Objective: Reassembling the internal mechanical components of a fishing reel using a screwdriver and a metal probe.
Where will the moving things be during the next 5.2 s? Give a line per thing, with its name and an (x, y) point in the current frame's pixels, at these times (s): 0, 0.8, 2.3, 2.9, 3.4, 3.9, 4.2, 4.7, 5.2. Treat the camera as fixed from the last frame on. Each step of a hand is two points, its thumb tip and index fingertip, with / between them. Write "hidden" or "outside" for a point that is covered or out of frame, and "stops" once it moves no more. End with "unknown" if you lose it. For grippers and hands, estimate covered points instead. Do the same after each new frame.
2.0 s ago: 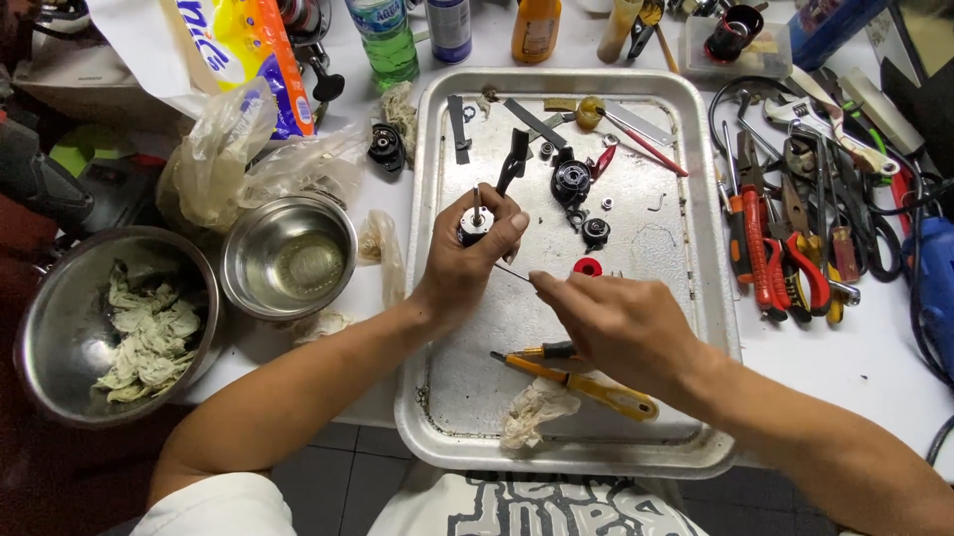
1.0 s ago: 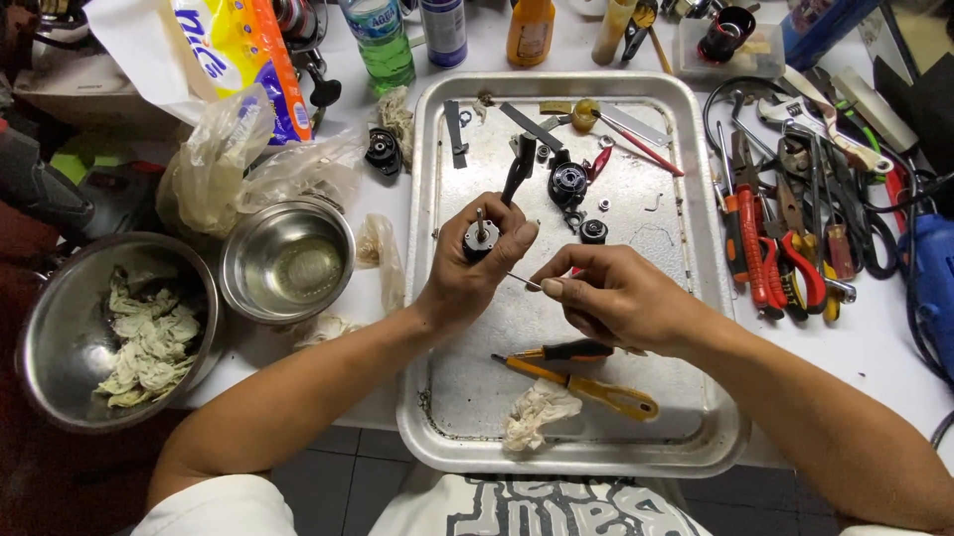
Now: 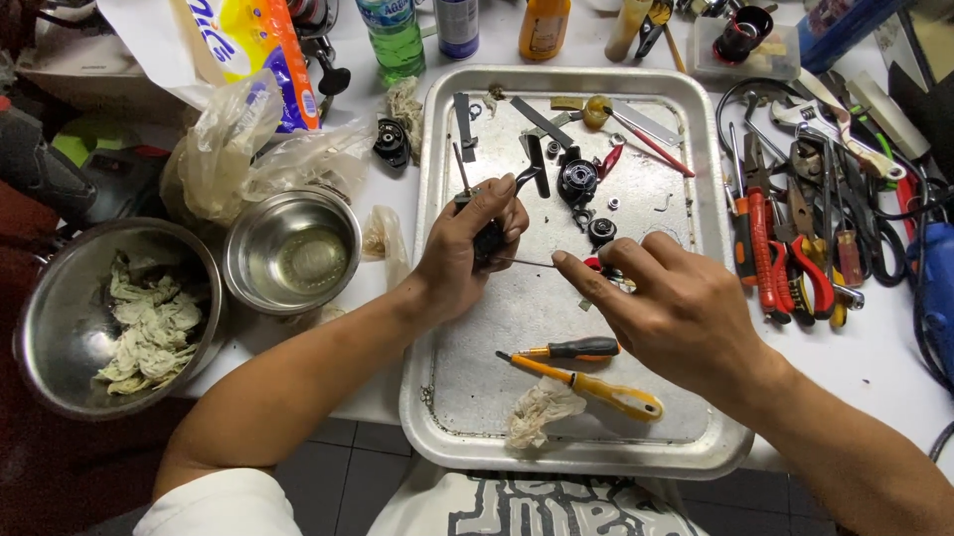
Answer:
left hand: (510, 186)/(501, 223) (524, 198)/(499, 225) (513, 168)/(502, 215) (530, 191)/(511, 224) (521, 177)/(513, 220) (506, 166)/(504, 218) (514, 169)/(507, 219) (536, 196)/(517, 227) (498, 162)/(500, 211)
right hand: (593, 271)/(554, 254) (545, 321)/(542, 268) (593, 278)/(551, 262) (572, 293)/(547, 279) (583, 280)/(559, 266) (591, 271)/(547, 256) (593, 278)/(549, 262) (558, 288)/(537, 284) (589, 265)/(554, 253)

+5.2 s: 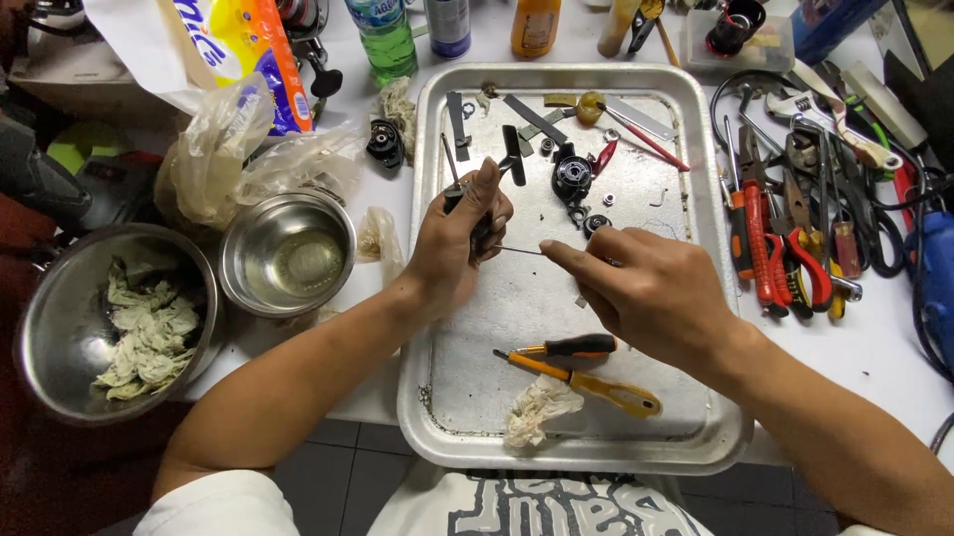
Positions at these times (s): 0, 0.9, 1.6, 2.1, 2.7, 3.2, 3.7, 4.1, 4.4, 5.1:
thin-shafted screwdriver: (543, 255) (538, 268) (538, 253) (538, 258) (549, 271) (547, 283) (541, 258) (540, 261) (540, 265) (556, 277)
left hand: (488, 161)/(492, 210) (513, 183)/(503, 216) (490, 163)/(494, 208) (486, 161)/(493, 213) (504, 173)/(500, 213) (541, 214)/(521, 234) (484, 164)/(494, 216) (486, 166)/(497, 221) (488, 167)/(499, 223) (512, 173)/(505, 224)
right hand: (583, 263)/(548, 251) (579, 275)/(538, 259) (576, 269)/(541, 249) (581, 269)/(537, 249) (570, 276)/(539, 261) (553, 281)/(535, 291) (585, 269)/(543, 252) (581, 274)/(541, 255) (581, 277)/(539, 259) (559, 277)/(541, 265)

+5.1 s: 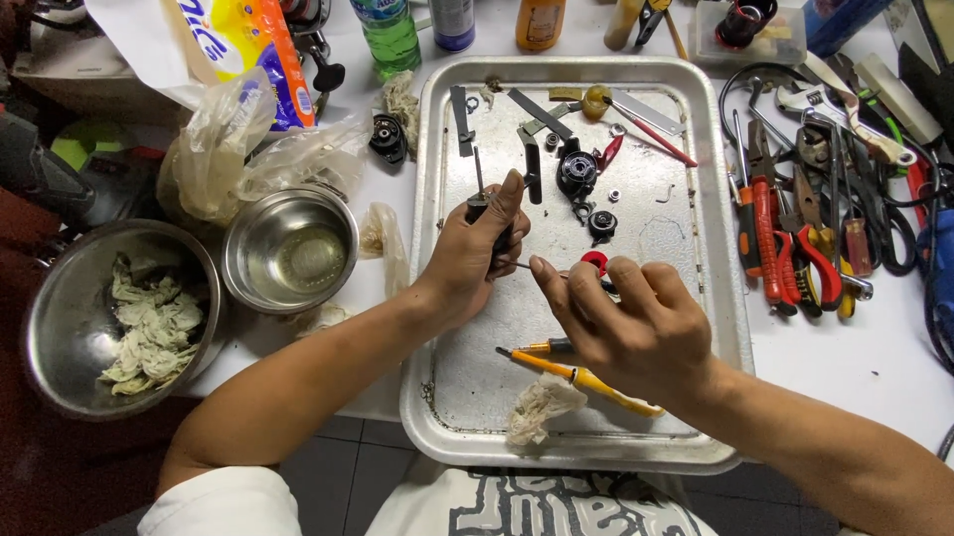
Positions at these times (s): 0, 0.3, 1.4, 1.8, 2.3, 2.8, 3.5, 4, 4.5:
black fishing reel body: (492, 228) (490, 224) (495, 239) (485, 224) (483, 232) (481, 250) (482, 257) (483, 261) (490, 268)
thin-shafted screwdriver: (560, 275) (559, 276) (549, 289) (571, 265) (566, 254) (557, 269) (559, 274) (559, 281) (574, 299)
left hand: (516, 170)/(508, 221) (520, 178)/(509, 220) (543, 231)/(523, 241) (460, 183)/(508, 208) (544, 261)/(524, 226) (544, 287)/(535, 232) (544, 297)/(539, 193) (544, 297)/(545, 201) (545, 302)/(559, 219)
right hand: (563, 276)/(545, 264) (560, 280)/(543, 268) (558, 287)/(537, 296) (609, 297)/(570, 268) (616, 276)/(572, 247) (596, 300)/(559, 266) (602, 315)/(566, 272) (597, 313)/(565, 277) (594, 310)/(547, 285)

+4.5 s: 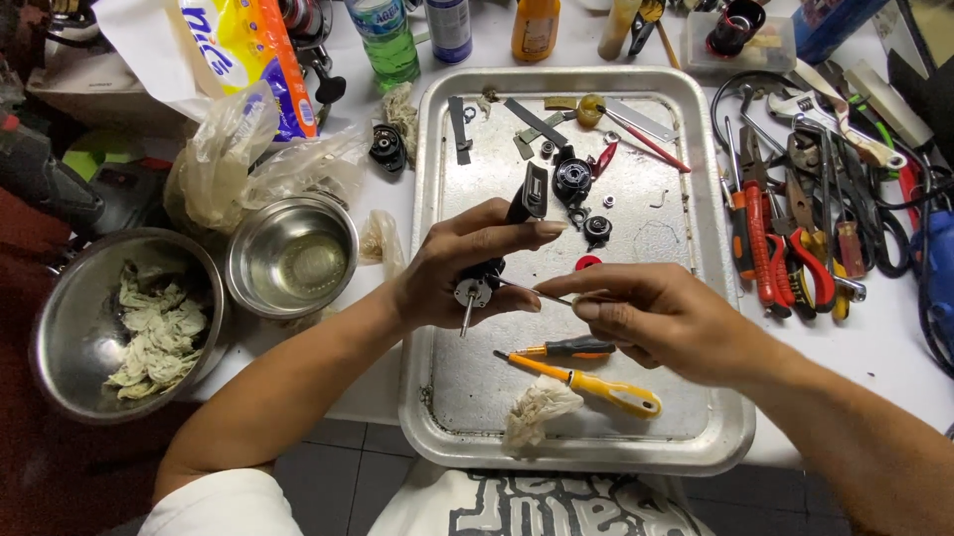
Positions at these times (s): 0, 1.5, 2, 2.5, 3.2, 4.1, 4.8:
thin-shafted screwdriver: (566, 302) (564, 294) (575, 279) (574, 284) (574, 295) stops
left hand: (537, 305)/(548, 225) (542, 288)/(521, 281) (533, 264)/(516, 271) (533, 269)/(521, 265) (538, 281)/(527, 279) stops
right hand: (586, 313)/(540, 290) (578, 303)/(559, 295) (586, 280)/(564, 252) (603, 282)/(566, 274) (581, 298)/(560, 299) (574, 304)/(551, 297) (577, 292)/(556, 296)

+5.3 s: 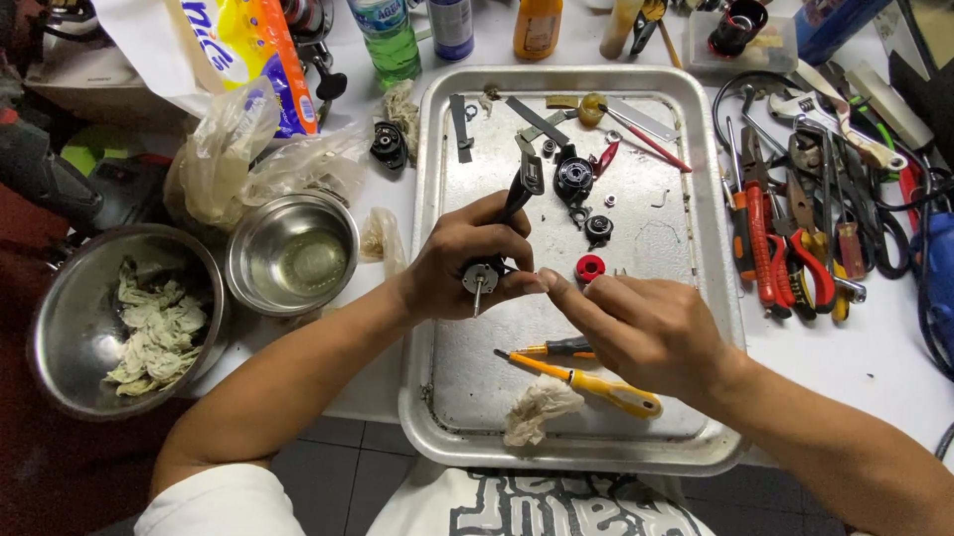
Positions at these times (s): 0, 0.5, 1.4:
black fishing reel body: (486, 262) (490, 270) (524, 258)
thin-shafted screwdriver: (572, 290) (563, 294) (619, 188)
left hand: (545, 278)/(531, 271) (548, 286)/(530, 277) (494, 199)/(554, 224)
right hand: (592, 301)/(545, 278) (571, 306)/(548, 305) (611, 208)/(601, 220)

